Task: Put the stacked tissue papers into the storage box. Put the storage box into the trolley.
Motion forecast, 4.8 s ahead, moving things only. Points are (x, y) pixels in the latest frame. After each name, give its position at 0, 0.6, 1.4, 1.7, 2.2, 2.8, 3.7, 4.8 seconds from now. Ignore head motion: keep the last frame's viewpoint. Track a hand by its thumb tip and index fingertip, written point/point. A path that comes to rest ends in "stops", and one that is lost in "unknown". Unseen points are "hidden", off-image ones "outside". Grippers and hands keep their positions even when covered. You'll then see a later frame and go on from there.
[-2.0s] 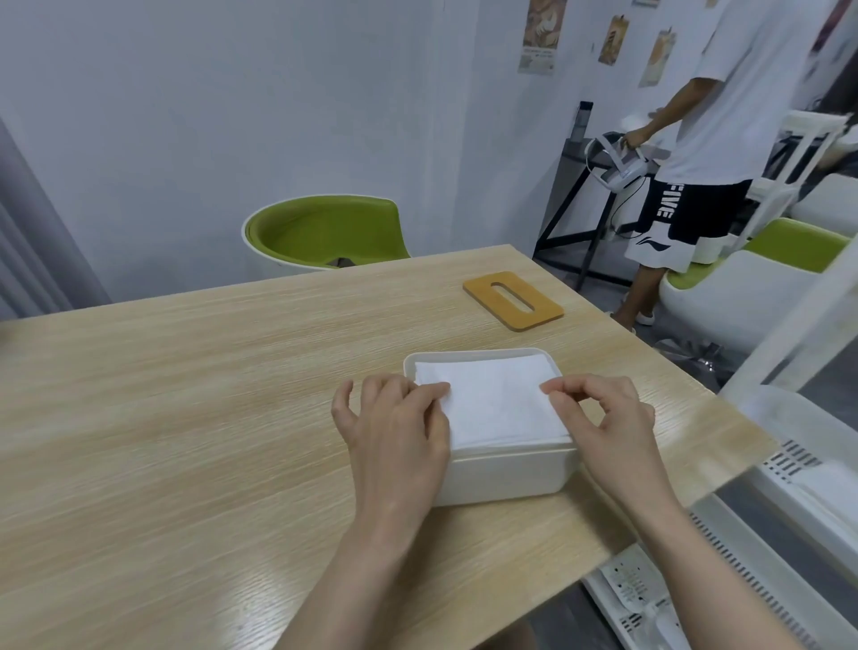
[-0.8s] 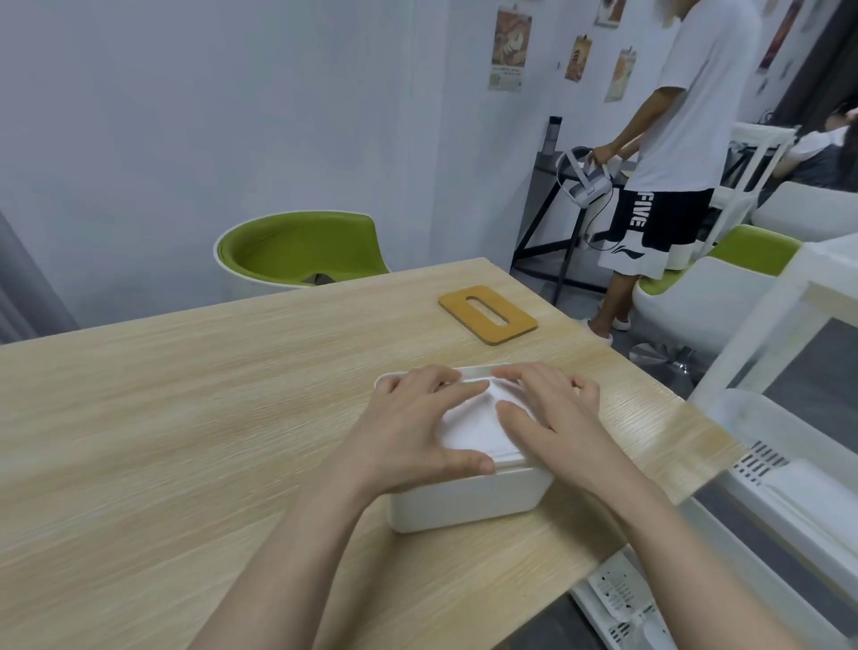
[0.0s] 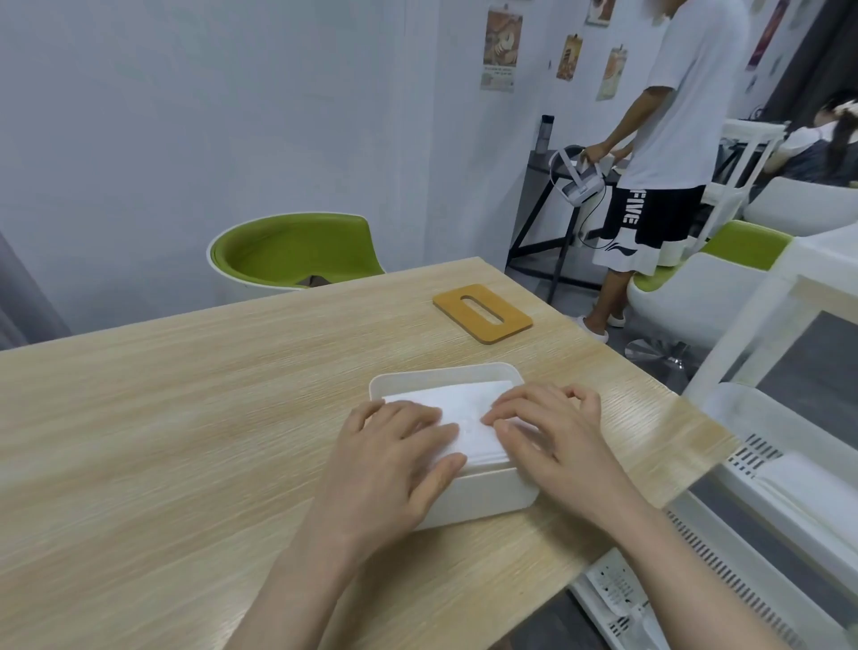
stack of white tissues: (459, 422) (429, 424) stops
stack of white tissues: (812, 493) (812, 493) (812, 493) (812, 493) (812, 493) (842, 516) (842, 527) (845, 528)
left hand: (459, 455)/(454, 442) (547, 440)/(537, 408) (835, 475)/(833, 447) (821, 481)/(814, 453) (803, 472)/(798, 448) (837, 530)/(828, 481) (810, 504)/(797, 485) (815, 498)/(806, 468)
right hand: (500, 420)/(485, 427) (563, 422)/(550, 399) outside outside outside outside outside outside

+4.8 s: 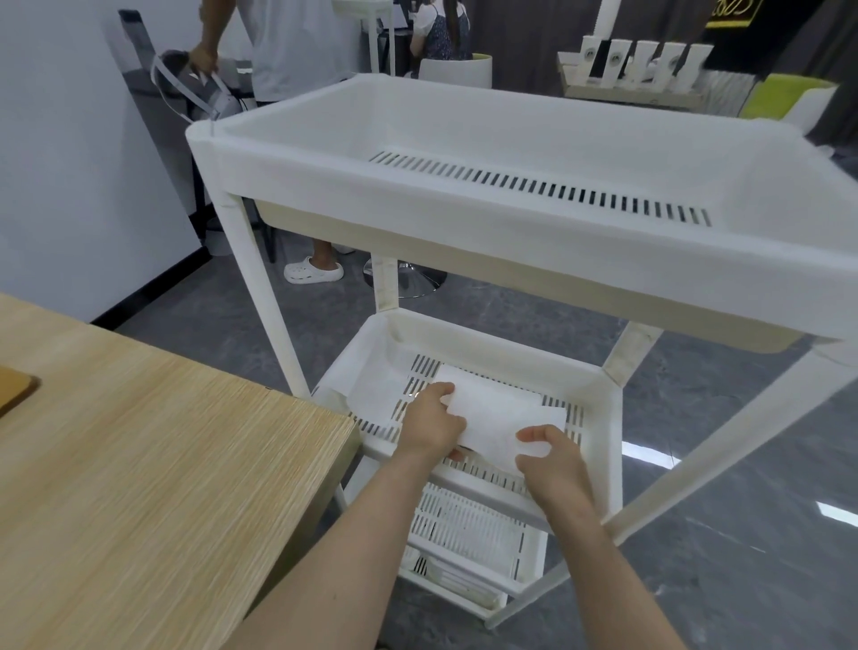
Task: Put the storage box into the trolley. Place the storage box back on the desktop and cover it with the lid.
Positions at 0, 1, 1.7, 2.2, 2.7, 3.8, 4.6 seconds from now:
stack of white tissues: (497, 417) (453, 406) outside outside outside hidden hidden
left hand: (458, 418)/(450, 382) (400, 416)/(396, 368) outside unknown
right hand: (527, 456)/(519, 431) (493, 407)/(529, 350) outside unknown

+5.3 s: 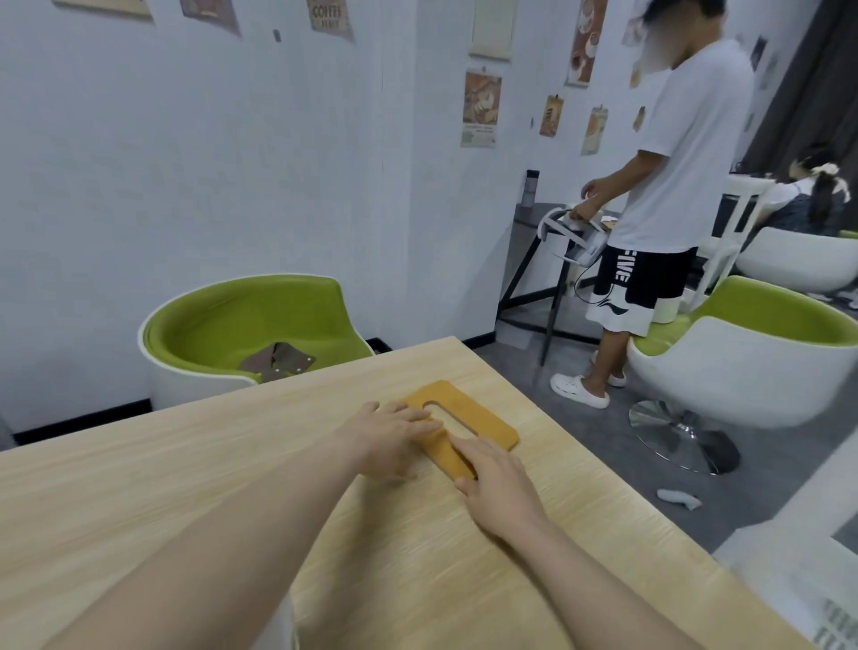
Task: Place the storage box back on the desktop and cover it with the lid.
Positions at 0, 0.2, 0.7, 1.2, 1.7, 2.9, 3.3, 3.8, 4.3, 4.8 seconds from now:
slotted wooden lid: (457, 423) (452, 447) (441, 453) (264, 531) outside outside outside outside outside outside
left hand: (415, 468)/(443, 417) (413, 471)/(434, 436) (412, 495)/(414, 453) (198, 647)/(235, 530) outside outside outside outside outside outside
right hand: (456, 473)/(450, 428) (482, 499)/(457, 452) (455, 513)/(442, 462) outside/(262, 585) outside outside outside/(198, 641) outside/(197, 641) outside/(187, 625) outside/(182, 640)

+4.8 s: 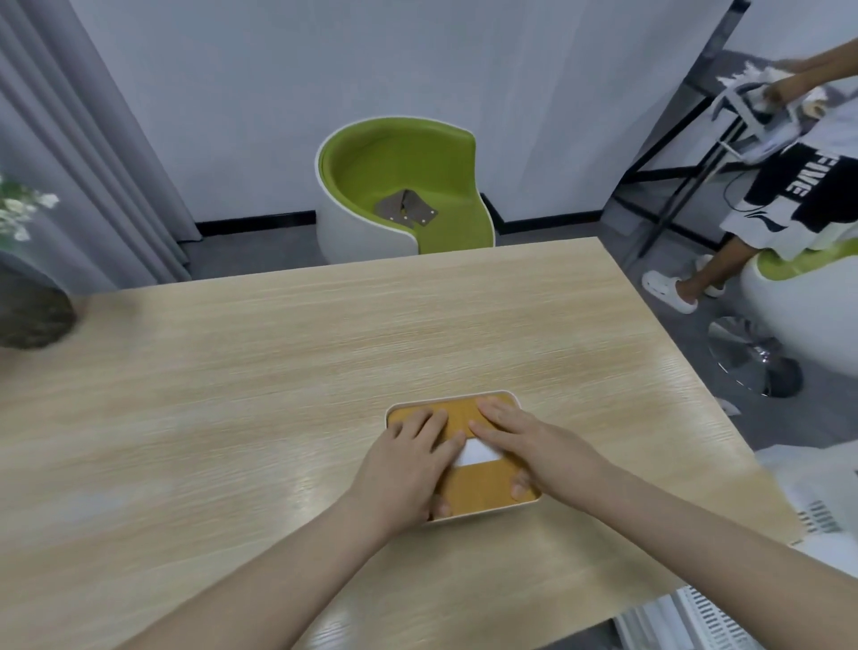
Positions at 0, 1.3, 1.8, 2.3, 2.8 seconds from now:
white storage box: (461, 462) (435, 455) (363, 442) (363, 440) (352, 435)
slotted wooden lid: (464, 453) (436, 450) (355, 434) (353, 432) (341, 428)
stack of white tissues: (473, 452) (438, 452) (353, 436) (349, 436) (337, 431)
left hand: (450, 497)/(466, 420) (416, 524)/(429, 503) (333, 510)/(348, 484) (342, 499)/(344, 438) (333, 483)/(335, 423)
right hand: (505, 474)/(466, 413) (477, 492)/(442, 445) (399, 471)/(360, 429) (395, 474)/(363, 420) (376, 472)/(353, 416)

